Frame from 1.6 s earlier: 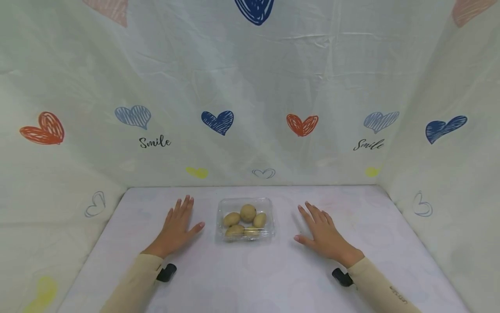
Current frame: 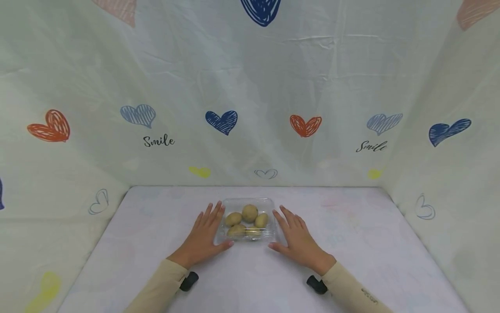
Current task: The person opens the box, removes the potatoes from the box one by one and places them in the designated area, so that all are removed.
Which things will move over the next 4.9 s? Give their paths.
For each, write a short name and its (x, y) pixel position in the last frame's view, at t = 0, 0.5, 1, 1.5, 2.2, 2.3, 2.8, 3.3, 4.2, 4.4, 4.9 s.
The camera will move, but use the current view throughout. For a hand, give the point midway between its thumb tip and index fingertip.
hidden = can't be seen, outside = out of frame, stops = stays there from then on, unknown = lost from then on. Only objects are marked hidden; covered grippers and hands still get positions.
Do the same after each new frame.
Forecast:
right hand: (270, 229) (262, 230) (257, 229) (256, 228) (256, 227) (256, 227) (258, 228) stops

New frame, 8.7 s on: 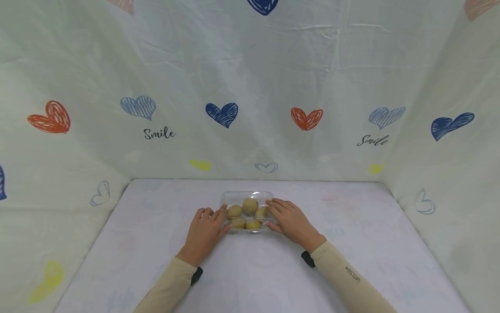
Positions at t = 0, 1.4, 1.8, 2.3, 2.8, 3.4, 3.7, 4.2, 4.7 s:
clear plastic clamshell box lid: (248, 207) (249, 200) (249, 196) (249, 193) (249, 192) (248, 191) (248, 188) (248, 183) (248, 179)
left hand: (225, 218) (225, 208) (223, 202) (217, 211) (218, 216) stops
right hand: (264, 218) (266, 206) (269, 200) (269, 196) (269, 195) (269, 192) (270, 188) (272, 182) (272, 182)

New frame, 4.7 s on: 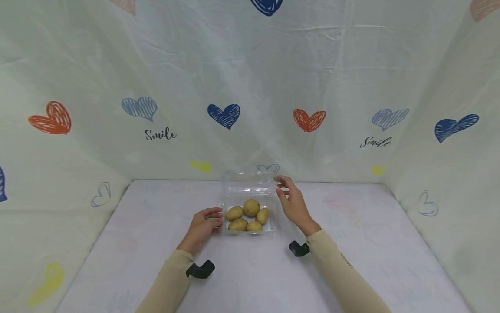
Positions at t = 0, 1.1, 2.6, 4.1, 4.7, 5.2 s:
right hand: (274, 184) (274, 183) (270, 197) (259, 213) (260, 218) (260, 219)

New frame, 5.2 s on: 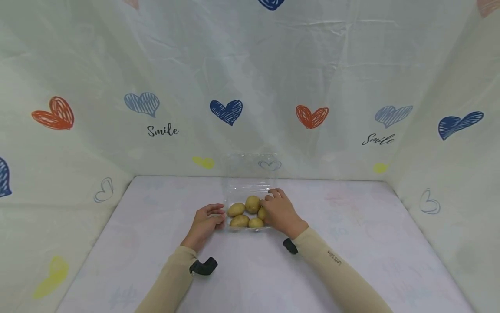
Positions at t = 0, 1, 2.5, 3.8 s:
small oval yellow potato: (263, 213) (264, 214) (272, 206) (302, 206)
right hand: (262, 215) (263, 215) (270, 209) (300, 208)

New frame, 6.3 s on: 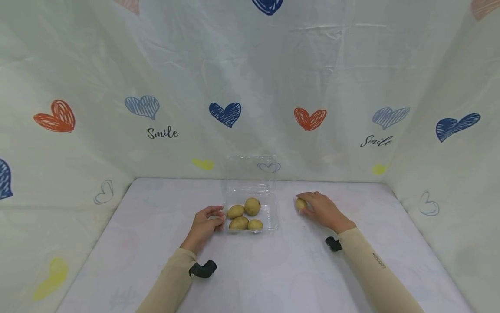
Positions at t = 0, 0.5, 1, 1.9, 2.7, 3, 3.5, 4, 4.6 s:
right hand: (298, 206) (300, 206) (302, 208) (303, 207) (294, 203) (283, 205) (267, 209) (258, 212) (251, 212)

